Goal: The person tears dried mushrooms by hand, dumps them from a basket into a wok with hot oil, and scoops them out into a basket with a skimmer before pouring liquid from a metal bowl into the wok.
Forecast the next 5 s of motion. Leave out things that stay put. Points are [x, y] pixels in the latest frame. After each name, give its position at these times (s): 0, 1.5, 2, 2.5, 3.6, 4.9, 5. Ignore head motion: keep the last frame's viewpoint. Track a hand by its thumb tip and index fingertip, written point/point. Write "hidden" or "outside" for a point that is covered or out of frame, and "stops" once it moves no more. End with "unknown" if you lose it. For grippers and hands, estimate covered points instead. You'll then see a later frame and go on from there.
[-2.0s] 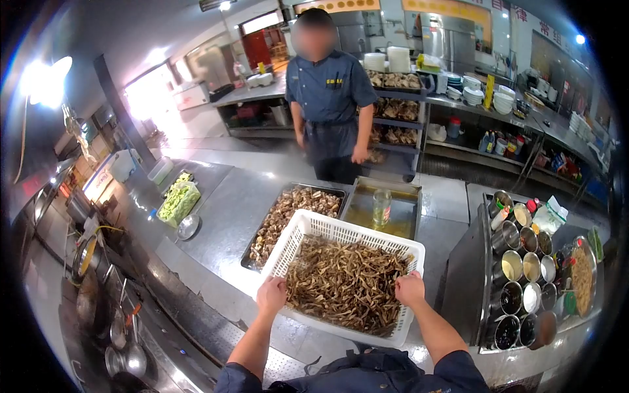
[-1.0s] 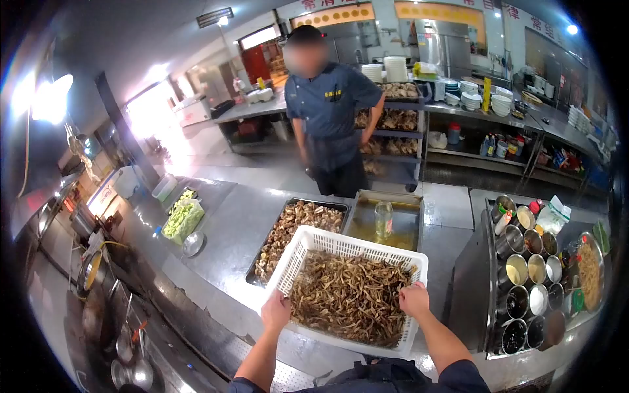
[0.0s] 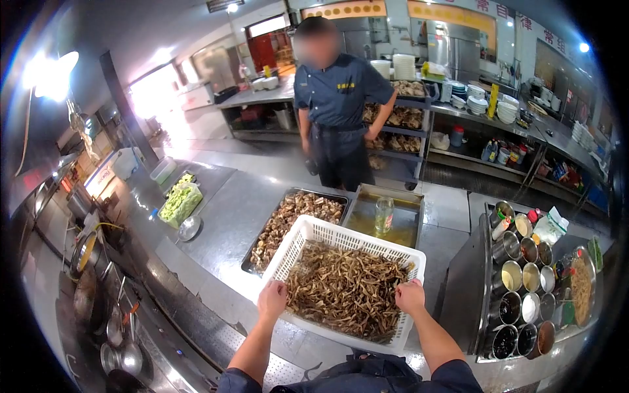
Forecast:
left hand: [284, 287]/[283, 287] [279, 284]/[281, 279] [280, 286]/[278, 274] [280, 287]/[278, 275] [284, 285]/[284, 281] stops

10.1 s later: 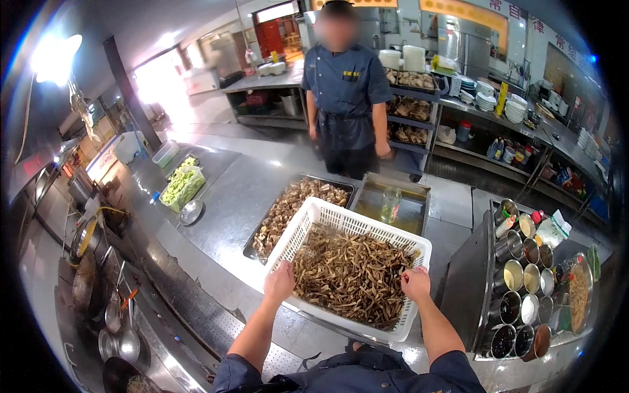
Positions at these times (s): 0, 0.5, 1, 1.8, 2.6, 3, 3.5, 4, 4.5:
right hand: [405, 278]/[405, 279] [405, 278]/[405, 279] [405, 277]/[405, 278] [360, 329]/[359, 328] [451, 336]/[395, 328] [496, 370]/[418, 388] [495, 365]/[429, 386] [498, 368]/[444, 391] [493, 373]/outside

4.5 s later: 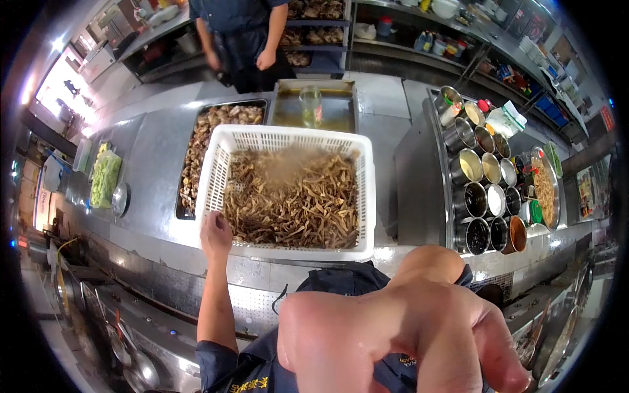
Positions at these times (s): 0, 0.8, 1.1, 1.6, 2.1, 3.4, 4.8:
left hand: [220, 220]/[219, 215] [220, 218]/[220, 214] [220, 219]/[219, 215] [220, 219]/[220, 215] [221, 219]/[219, 215] [219, 221]/[218, 217] [204, 227]/[191, 215]

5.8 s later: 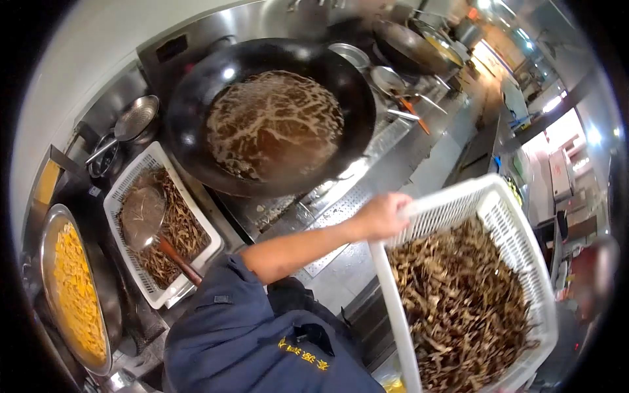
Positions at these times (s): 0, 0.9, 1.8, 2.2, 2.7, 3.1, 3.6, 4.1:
white plastic basket: hidden [330, 51] [381, 40] [470, 111] [475, 121] [316, 93] [312, 98] [453, 232]
pile of dried mushroom strips: hidden [309, 95] [273, 130] stops

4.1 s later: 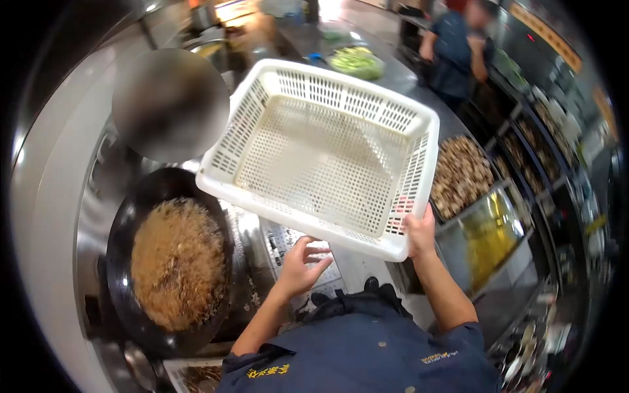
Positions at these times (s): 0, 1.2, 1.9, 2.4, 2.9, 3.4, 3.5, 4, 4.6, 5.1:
white plastic basket: [320, 159] [458, 265] [459, 256] [461, 245] [461, 245] [461, 245] [461, 245] [461, 245] hidden hidden
wire skimmer with wooden handle: outside outside outside outside outside outside outside [169, 392] [158, 265] [159, 202]
left hand: [329, 260]/[318, 237] [436, 219]/[435, 215] [452, 220]/[450, 218] [285, 230]/[270, 227] [273, 382]/outside outside outside [215, 369]/[205, 365] [226, 354]/[210, 368] outside
right hand: [406, 218]/[409, 199] [485, 318]/[490, 312] [492, 306]/[501, 301] [461, 231]/[469, 214] [386, 265]/[379, 260] [305, 328]/[296, 325] [292, 341]/[283, 337] [247, 369]/[217, 363] [199, 247]/[194, 247] [190, 215]/[184, 200]

